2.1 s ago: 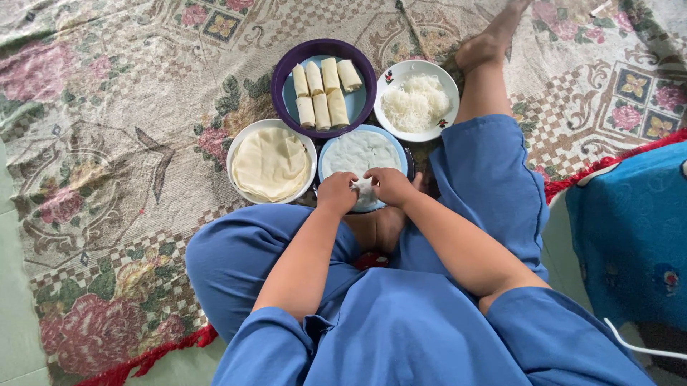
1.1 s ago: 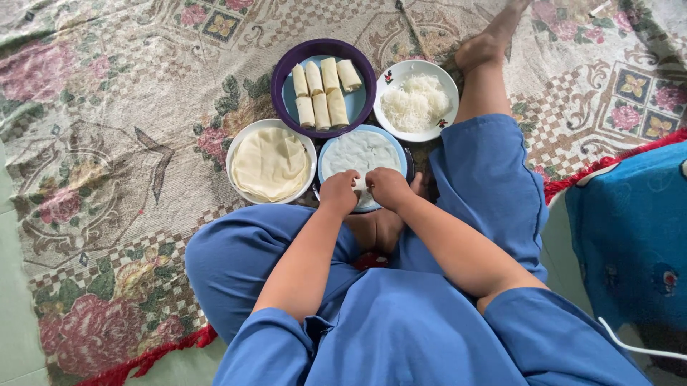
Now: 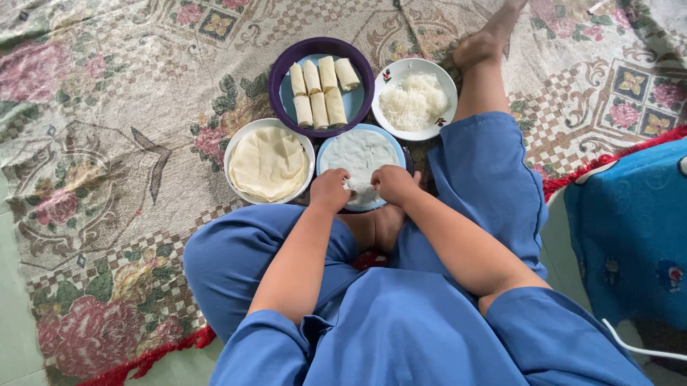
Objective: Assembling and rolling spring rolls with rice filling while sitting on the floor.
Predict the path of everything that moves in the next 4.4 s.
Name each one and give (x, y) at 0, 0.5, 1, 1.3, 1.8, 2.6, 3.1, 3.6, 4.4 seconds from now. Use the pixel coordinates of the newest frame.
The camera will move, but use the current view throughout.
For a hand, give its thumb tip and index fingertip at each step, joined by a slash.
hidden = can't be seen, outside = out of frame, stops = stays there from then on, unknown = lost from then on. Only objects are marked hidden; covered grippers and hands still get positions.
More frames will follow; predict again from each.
left hand: (346, 191)/(348, 181) (351, 190)/(354, 183) (350, 195)/(357, 186) (347, 192)/(357, 190) (353, 190)/(361, 192) (404, 124)/(402, 118) (412, 118)/(406, 124) (411, 110)/(412, 110) (364, 178)/(365, 184)
right hand: (376, 185)/(374, 184) (373, 186)/(371, 180) (374, 189)/(365, 185) (371, 188)/(368, 188) (372, 187)/(373, 186) (421, 120)/(424, 112) (411, 124)/(412, 121) (423, 109)/(424, 108) (375, 175)/(373, 176)

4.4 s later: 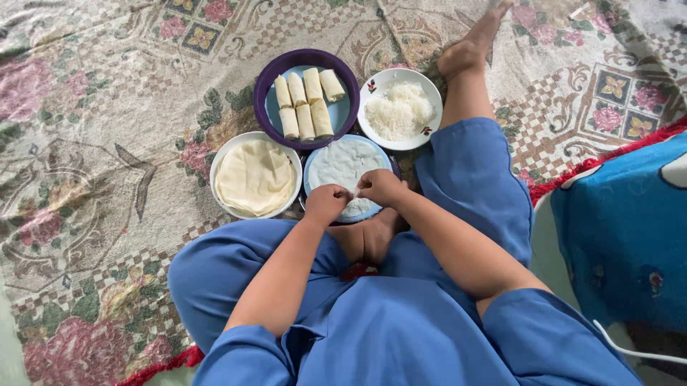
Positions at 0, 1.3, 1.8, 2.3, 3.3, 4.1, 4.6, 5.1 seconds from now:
clump of white rice noodle filling: (356, 205) (349, 209) (349, 209) (357, 208) (357, 208) (357, 208) (351, 218) (351, 219)
left hand: (348, 192)/(350, 198) (338, 204)/(341, 197) (339, 201)/(338, 203) (355, 182)/(357, 186) (396, 139)/(389, 136) (375, 163)/(377, 146) (342, 202)/(342, 199) (339, 213)/(345, 207)
right hand: (360, 189)/(358, 190) (362, 199)/(360, 196) (359, 194)/(358, 194) (364, 182)/(366, 183) (404, 138)/(404, 140) (378, 158)/(379, 158) (359, 203)/(360, 201) (359, 207)/(355, 205)

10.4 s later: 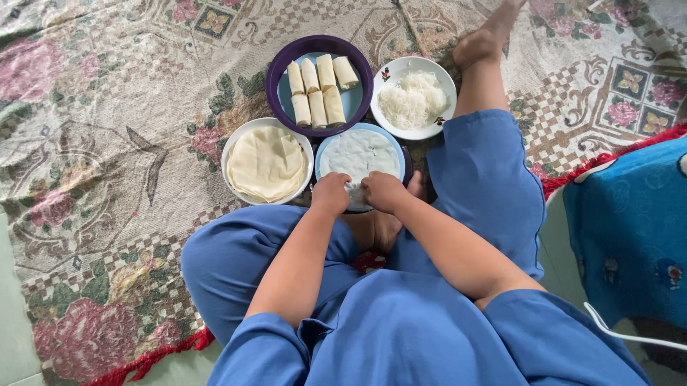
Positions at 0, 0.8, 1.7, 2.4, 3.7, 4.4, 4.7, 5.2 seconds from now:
clump of white rice noodle filling: (355, 193) (362, 194) (359, 190) (362, 188) (360, 193) (363, 192) (361, 193) (369, 188)
left hand: (341, 190)/(350, 184) (352, 190)/(356, 186) (346, 188)/(350, 181) (346, 188)/(350, 177) (351, 186)/(353, 185) (349, 188)/(357, 183) (350, 182)/(354, 185) (366, 176)/(367, 180)
right hand: (368, 193)/(364, 189) (367, 186)/(365, 188) (370, 185)/(365, 183) (376, 176)/(369, 172) (370, 189)/(367, 188) (371, 185)/(363, 182) (369, 187)/(367, 187) (371, 174)/(371, 171)

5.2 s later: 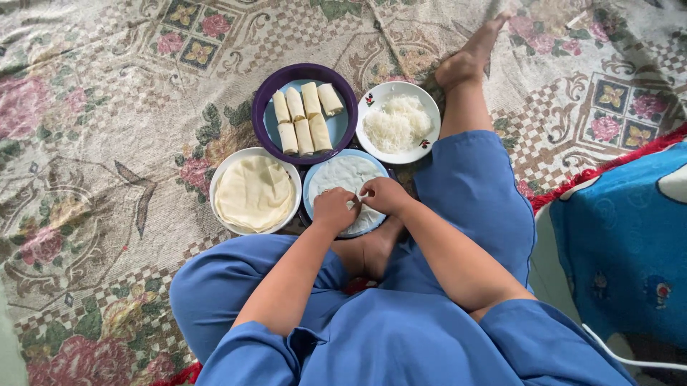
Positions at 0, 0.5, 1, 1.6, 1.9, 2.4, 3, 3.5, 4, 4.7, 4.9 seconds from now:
left hand: (356, 204)/(357, 206) (381, 147)/(377, 151) (382, 142)/(387, 143) (394, 135)/(392, 130) (395, 128)/(394, 120) (366, 180)/(362, 172) (350, 211)/(352, 206) (341, 207)/(340, 202) (352, 208)/(351, 209) (343, 211)/(346, 210) (345, 213)/(346, 213)
right hand: (361, 201)/(361, 197) (397, 142)/(396, 137) (390, 142)/(390, 137) (400, 127)/(400, 123) (405, 123)/(405, 119) (374, 172)/(371, 168) (356, 215)/(352, 205) (360, 211)/(361, 202) stops

